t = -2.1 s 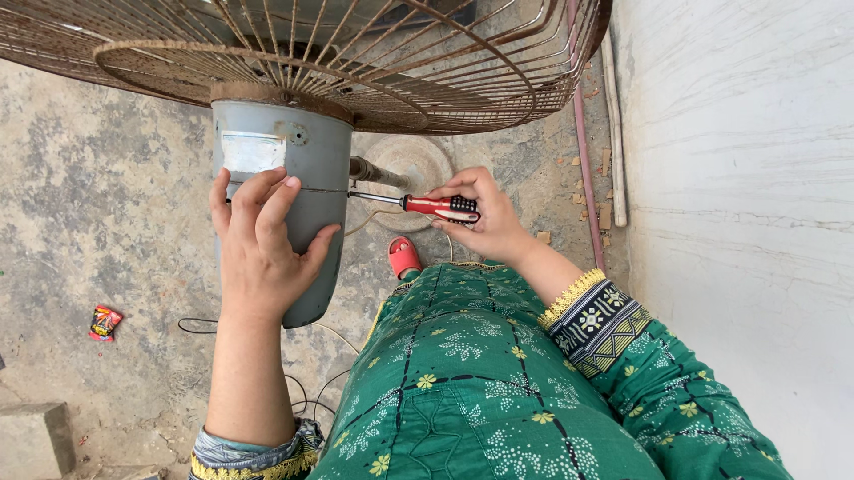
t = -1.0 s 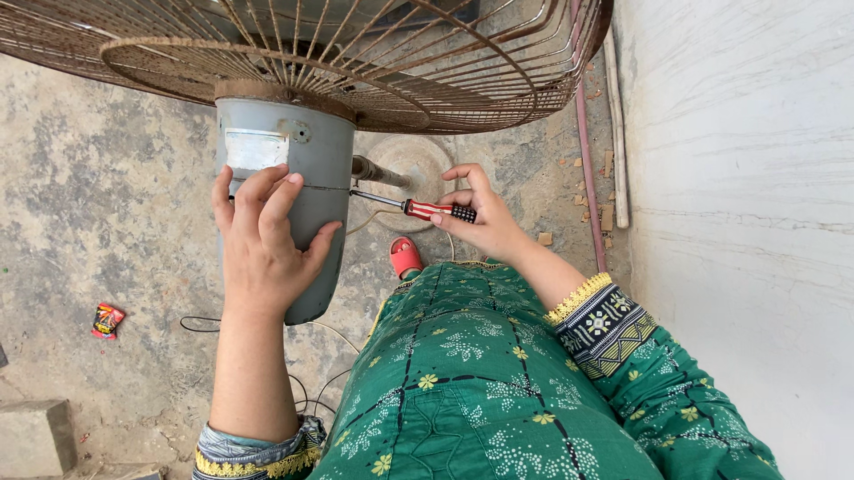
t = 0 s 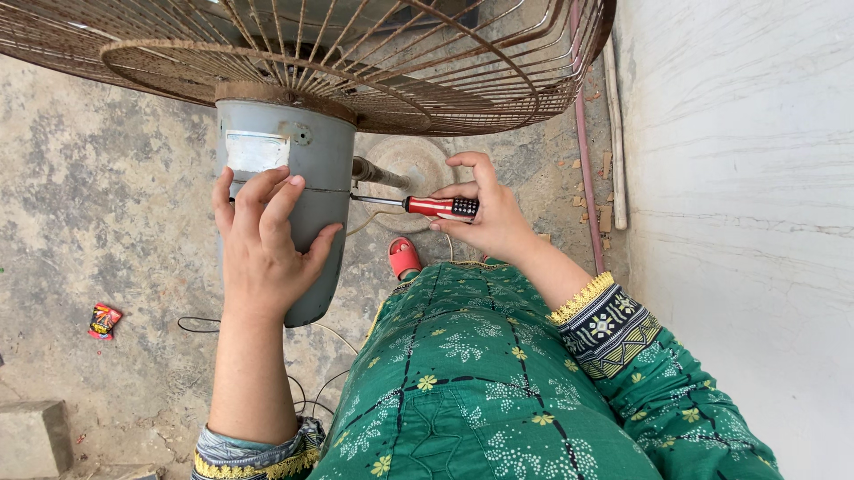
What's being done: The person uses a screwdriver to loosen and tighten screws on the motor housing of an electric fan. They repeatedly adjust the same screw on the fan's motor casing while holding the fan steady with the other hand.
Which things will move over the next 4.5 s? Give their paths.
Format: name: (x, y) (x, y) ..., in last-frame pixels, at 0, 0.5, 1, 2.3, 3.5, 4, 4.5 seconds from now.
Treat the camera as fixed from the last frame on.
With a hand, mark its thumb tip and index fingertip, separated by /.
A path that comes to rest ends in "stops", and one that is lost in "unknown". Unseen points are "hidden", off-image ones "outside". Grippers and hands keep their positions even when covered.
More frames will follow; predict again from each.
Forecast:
red, white and black screwdriver: (422, 205) (420, 205) (400, 212) (426, 200) (425, 208) stops
right hand: (434, 226)/(452, 166) (437, 219)/(453, 171) (414, 235)/(425, 186) (448, 208)/(470, 167) (437, 228)/(450, 174) (438, 232)/(450, 185) (433, 229)/(448, 181)

